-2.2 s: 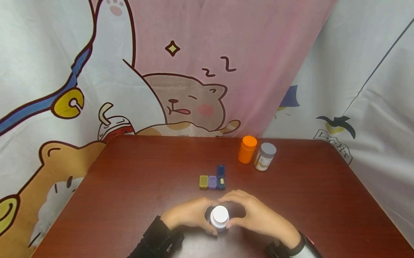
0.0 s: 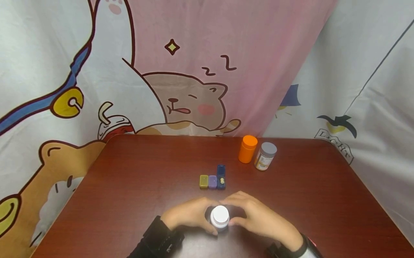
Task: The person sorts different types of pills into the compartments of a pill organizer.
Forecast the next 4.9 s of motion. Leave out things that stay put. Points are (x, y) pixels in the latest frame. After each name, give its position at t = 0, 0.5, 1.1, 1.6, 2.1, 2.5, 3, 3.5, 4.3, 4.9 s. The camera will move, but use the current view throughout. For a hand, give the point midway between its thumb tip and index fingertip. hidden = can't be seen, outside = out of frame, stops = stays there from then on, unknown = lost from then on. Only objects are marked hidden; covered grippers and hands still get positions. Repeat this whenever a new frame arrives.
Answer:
white pill bottle with white cap: (220, 218) (220, 218) (219, 218) (219, 215) (246, 192) (276, 179) (284, 177) stops
left hand: (219, 228) (218, 228) (219, 229) (221, 225) (219, 215) (220, 215) (219, 211) (215, 202) (200, 184) (205, 183)
right hand: (223, 218) (216, 217) (214, 219) (215, 216) (247, 189) (276, 174) (286, 172) (280, 171) (230, 183) (217, 171)

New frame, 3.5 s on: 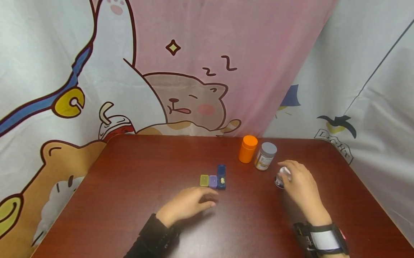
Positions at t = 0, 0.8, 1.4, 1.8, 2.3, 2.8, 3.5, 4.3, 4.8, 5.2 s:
left hand: (216, 201) (200, 184) (206, 182) (206, 183) (206, 183) (204, 183) stops
right hand: (281, 171) (230, 183) (218, 170) (215, 170) (218, 186) (216, 192) (216, 192) (209, 186) stops

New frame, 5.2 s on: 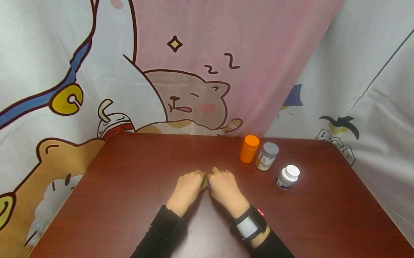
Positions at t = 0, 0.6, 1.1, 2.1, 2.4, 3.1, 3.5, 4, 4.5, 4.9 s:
gray pill bottle: (267, 158) (267, 158) (267, 158) (267, 158) (265, 159) (264, 160) (264, 163) (258, 172) (243, 195) (222, 209)
gray bottle cap with orange inside: (271, 148) (271, 148) (271, 148) (271, 148) (270, 148) (270, 149) (269, 152) (262, 159) (247, 182) (224, 199)
left hand: (203, 185) (203, 185) (205, 185) (205, 185) (205, 185) (205, 185) (201, 183) (210, 198) (221, 204) (227, 211)
right hand: (211, 184) (208, 180) (210, 169) (251, 151) (270, 147) (269, 147) (269, 149) (260, 158) (242, 183) (219, 202)

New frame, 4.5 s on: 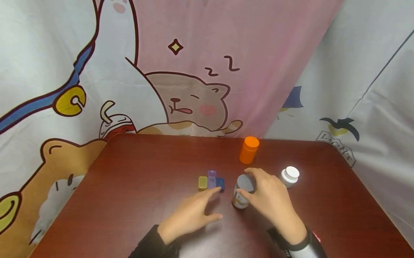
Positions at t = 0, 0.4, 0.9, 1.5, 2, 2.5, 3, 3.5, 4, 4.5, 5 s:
gray pill bottle: (242, 196) (221, 209) (218, 211) stops
gray bottle cap with orange inside: (246, 183) (223, 199) (219, 202) stops
left hand: (220, 204) (226, 212) (224, 212) (223, 210) (223, 212) (222, 213) stops
right hand: (241, 184) (218, 202) (213, 206) (213, 207) (213, 210) (211, 211) (210, 206) (218, 210) stops

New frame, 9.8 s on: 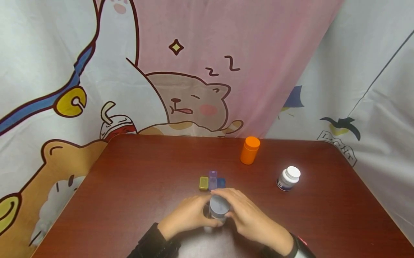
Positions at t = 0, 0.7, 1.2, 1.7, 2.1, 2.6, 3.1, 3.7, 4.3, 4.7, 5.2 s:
gray bottle cap with orange inside: (219, 204) (219, 205) (219, 205) (220, 205) (221, 204) (221, 204) (235, 199) (263, 217) (270, 218) (271, 217) (272, 216)
left hand: (221, 217) (222, 215) (221, 214) (221, 215) (221, 215) (223, 217) (223, 216) (223, 215) (218, 216) (209, 205) (202, 193)
right hand: (219, 206) (218, 209) (211, 213) (213, 210) (214, 208) (217, 206) (229, 202) (265, 226) (273, 223) (276, 223) (249, 218)

